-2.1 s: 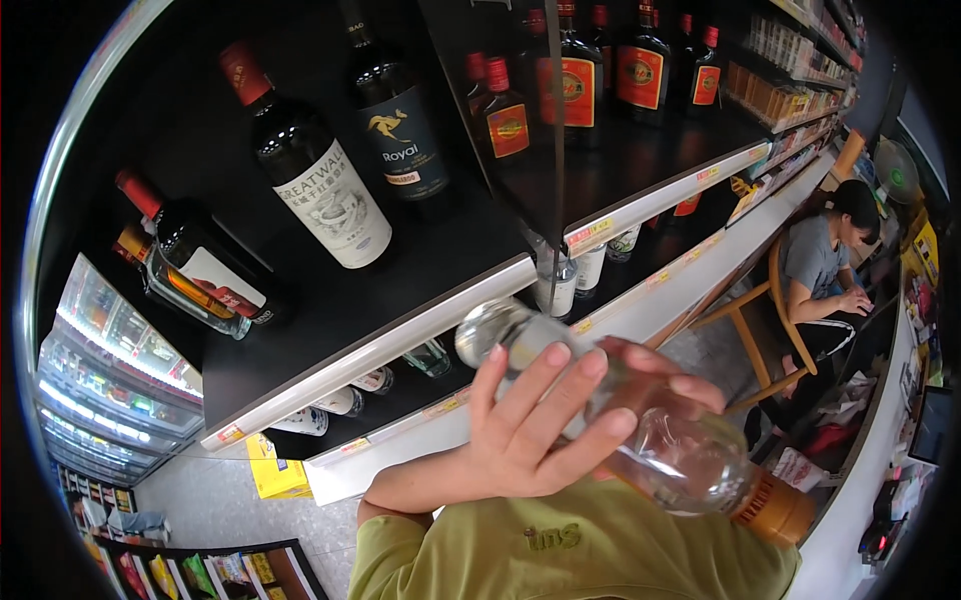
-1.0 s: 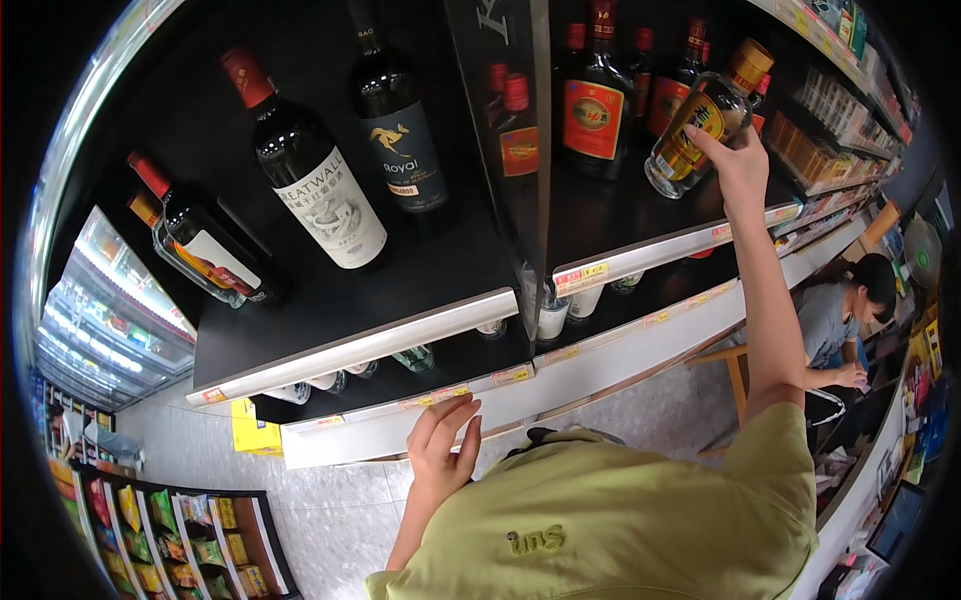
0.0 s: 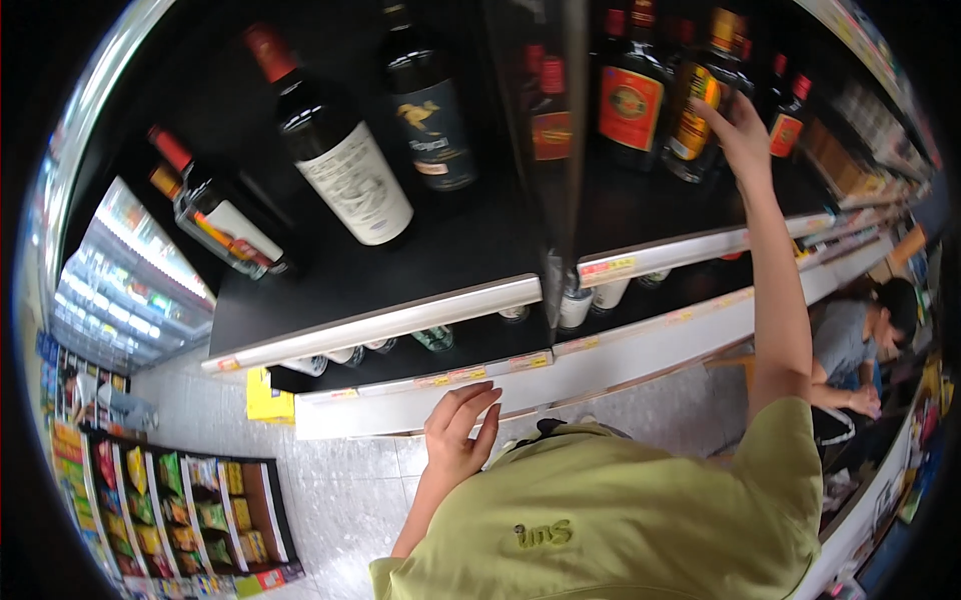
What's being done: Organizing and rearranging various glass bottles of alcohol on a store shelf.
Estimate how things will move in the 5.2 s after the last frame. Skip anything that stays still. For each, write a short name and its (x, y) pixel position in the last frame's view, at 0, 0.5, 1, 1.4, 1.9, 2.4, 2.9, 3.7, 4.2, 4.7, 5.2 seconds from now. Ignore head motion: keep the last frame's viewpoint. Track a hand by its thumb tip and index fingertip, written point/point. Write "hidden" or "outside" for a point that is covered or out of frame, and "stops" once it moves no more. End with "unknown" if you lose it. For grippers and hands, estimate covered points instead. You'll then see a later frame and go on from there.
wine bottle with red-figure label: (230, 214) (230, 214) (230, 215) (236, 205) (273, 167) (282, 146) (275, 152) stops
Greatwall wine bottle with white label: (338, 153) (338, 153) (338, 153) (338, 153) (338, 153) (338, 153) (346, 152) (358, 107) (353, 113) stops
Royal wine bottle with kangaroo label: (426, 108) (426, 108) (426, 108) (426, 108) (426, 108) (426, 108) (426, 108) (426, 108) (426, 108) (433, 100) (434, 73)
left hand: (493, 407)/(495, 392) (354, 367)/(327, 348) (282, 252)/(229, 245) (286, 219)/(253, 215) (313, 178)/(280, 178) (316, 160)/(277, 165) (404, 217)/(360, 182) (402, 152)/(358, 144) (448, 201)/(391, 167) (491, 172)/(444, 141) (482, 136)/(433, 117)
right hand: (695, 104)/(708, 92) (753, 207)/(752, 190) (732, 273)/(724, 262) (719, 297)/(710, 291) (699, 311)/(693, 298) (710, 317)/(702, 307) (687, 308)/(681, 297) (693, 316)/(686, 306) (685, 317)/(679, 307) (693, 321)/(685, 313) (699, 324)/(695, 315)

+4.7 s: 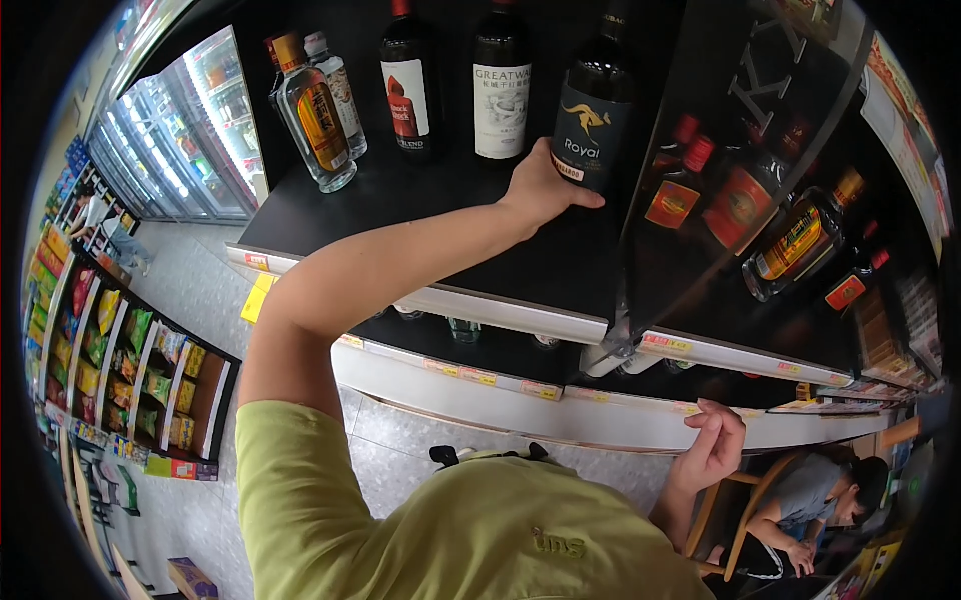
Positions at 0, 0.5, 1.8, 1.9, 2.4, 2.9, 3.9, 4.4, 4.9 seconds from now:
clear liquor bottle with gold cap and yellow label: (314, 120) (314, 120) (312, 122) (314, 126) (478, 344) (721, 513) (859, 312) (846, 290) (844, 287)
Royal wine bottle with kangaroo label: (592, 117) (590, 90) (592, 98) stops
left hand: (600, 205)/(568, 154) (600, 167)/(562, 126) (340, 126)/(315, 124) (342, 136)/(318, 125) (438, 305)/(400, 241) (684, 519)/(730, 535) (592, 398)/(616, 385) (581, 400)/(603, 387) (548, 387)/(570, 375)
right hand: (714, 418)/(710, 409) (716, 424)/(716, 414) (674, 409)/(670, 400) (659, 412)/(658, 405) (480, 463)/(565, 315) (658, 593)/(808, 534) (854, 296)/(881, 299) (841, 274)/(867, 276) (840, 287)/(862, 284)

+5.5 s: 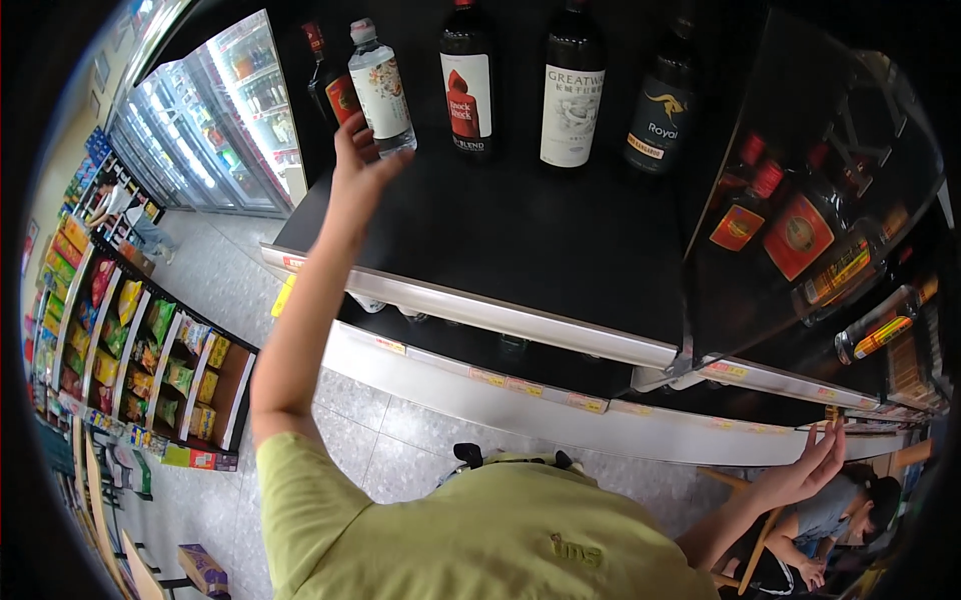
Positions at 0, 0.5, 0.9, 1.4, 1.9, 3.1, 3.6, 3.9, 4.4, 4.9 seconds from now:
plastic water bottle with illustrated white label: (381, 93) (378, 94) (359, 113) (551, 497) (693, 512) (687, 479) (858, 394) (817, 290) (788, 260) (785, 260)
left hand: (409, 152)/(368, 116) (399, 100)/(389, 89) (378, 142)/(357, 109) (536, 465)/(544, 385) (599, 491)/(645, 468) (520, 432)/(528, 410) (535, 429)/(543, 405) (518, 422)/(524, 398) (514, 423)/(518, 399) (478, 410)/(484, 384)
right hand: (834, 443)/(841, 428) (796, 498)/(802, 481) (748, 483)/(751, 473) (503, 508)/(600, 416) (660, 502)/(702, 486) (648, 476)/(712, 451) (844, 379)/(850, 363) (799, 280)/(815, 273) (781, 247)/(800, 243) (802, 306)/(820, 287)

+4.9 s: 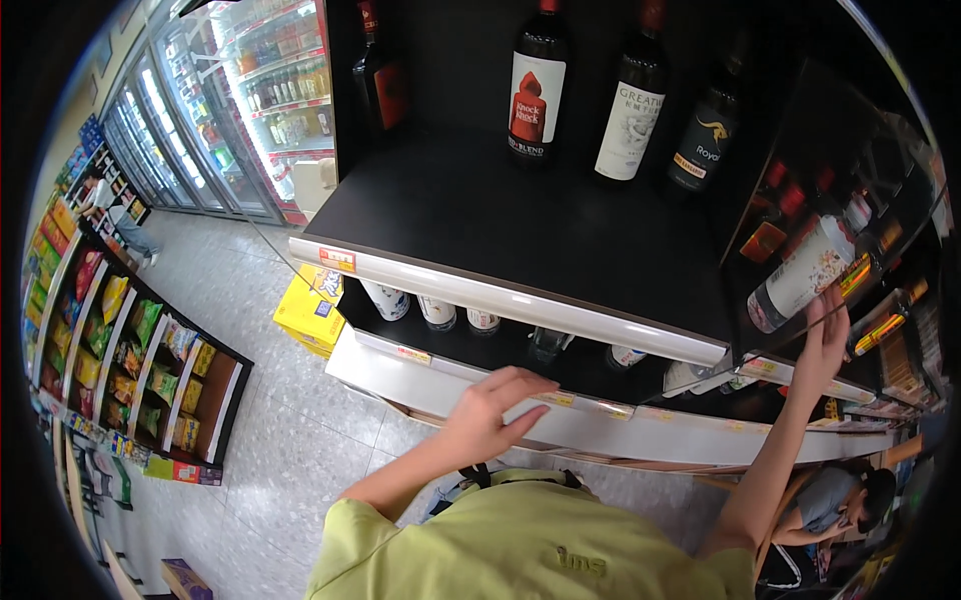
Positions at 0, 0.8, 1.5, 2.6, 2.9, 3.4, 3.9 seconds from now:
dark flat liquor bottle with red cap and orange label: (380, 78) (382, 82) (382, 92) (504, 480) (644, 494) (716, 490) (750, 483)
left hand: (542, 414)/(551, 387) (394, 18)/(355, 13) (412, 23)/(393, 24) (463, 583)/(430, 548) (716, 541)/(723, 518) (777, 511)/(783, 498) (773, 441)/(773, 418)
right hand: (820, 308)/(832, 292) (774, 482)/(769, 471) (759, 490)/(756, 479) (571, 536)/(643, 440) (667, 544)/(701, 480) (705, 520)/(728, 484) (748, 493)/(765, 481)

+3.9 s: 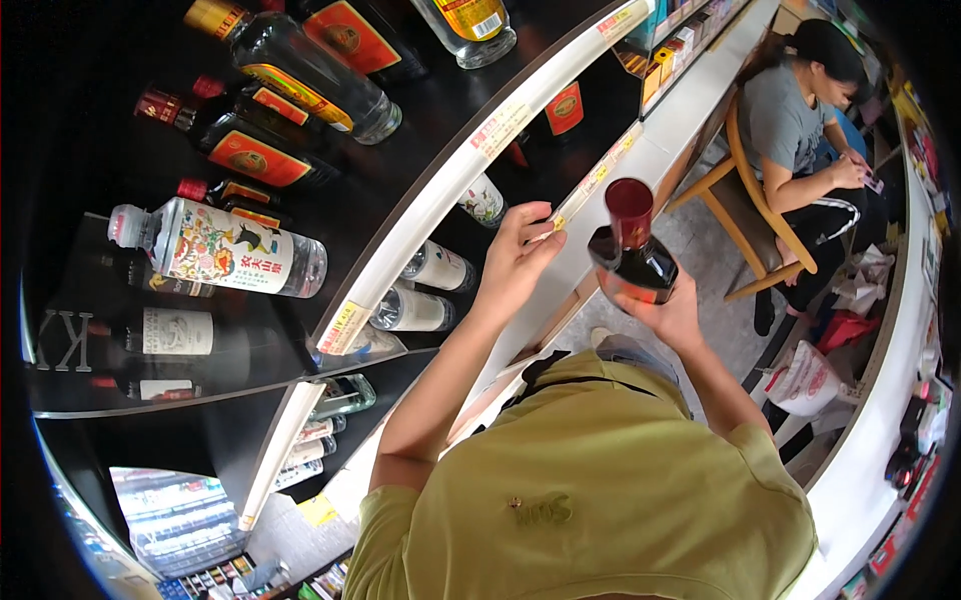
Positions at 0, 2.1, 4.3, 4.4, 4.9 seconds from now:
dark flat liquor bottle with red cap and orange label: (632, 258) (555, 144) (541, 153) (564, 149) (560, 154)
right hand: (618, 298)/(632, 253) (523, 151)/(538, 127) (524, 165)/(546, 131) (533, 165)/(555, 131) (545, 165)/(564, 126)

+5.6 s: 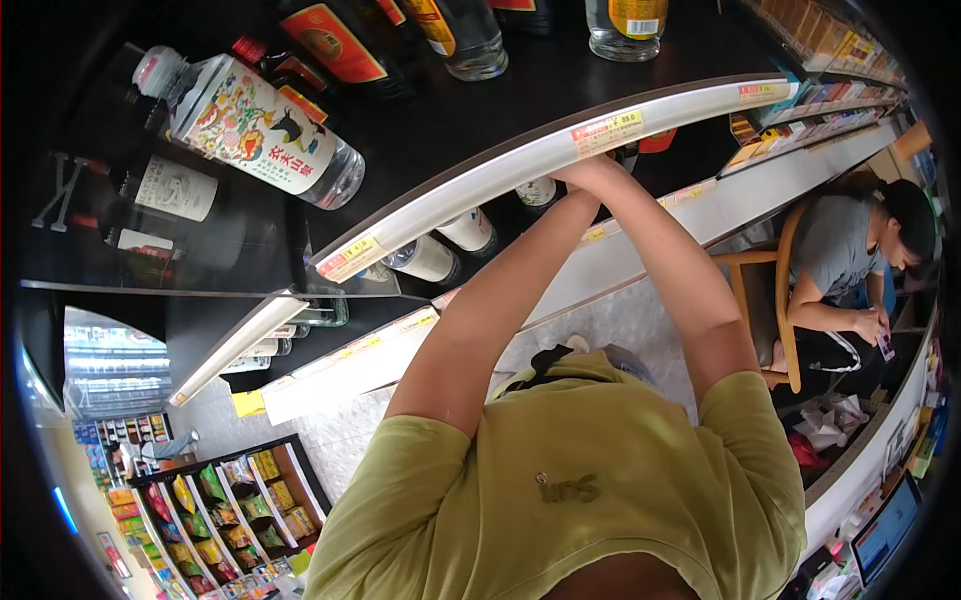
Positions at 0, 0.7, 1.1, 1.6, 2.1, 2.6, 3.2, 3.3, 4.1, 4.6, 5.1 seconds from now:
wine bottle with red-figure label: (141, 243) (141, 243) (141, 243) (141, 243) (141, 243) (141, 243) (141, 243) (141, 243) (148, 219) (144, 225) (146, 299)
dark flat liquor bottle with red cap and orange label: (626, 154) (626, 154) (626, 154) (618, 163) (604, 160) (620, 174) hidden hidden hidden hidden hidden
left hand: (580, 120)/(575, 117) (582, 130)/(573, 123) (580, 141)/(572, 131) (570, 137)/(554, 123) (557, 141)/(542, 130) (585, 163)/(564, 150) (486, 326)/(489, 308) (408, 373)/(405, 363) (157, 213)/(140, 224) (162, 224)/(145, 221) (156, 316)/(114, 307)
right hand: (527, 160)/(530, 142) (507, 168)/(510, 144) (562, 189)/(569, 158) (608, 182)/(632, 157) (594, 177)/(620, 156) (606, 183)/(632, 161) (551, 276)/(542, 283) (478, 328)/(480, 326) (350, 413)/(362, 411) (362, 393)/(371, 396) (287, 408)/(277, 401)

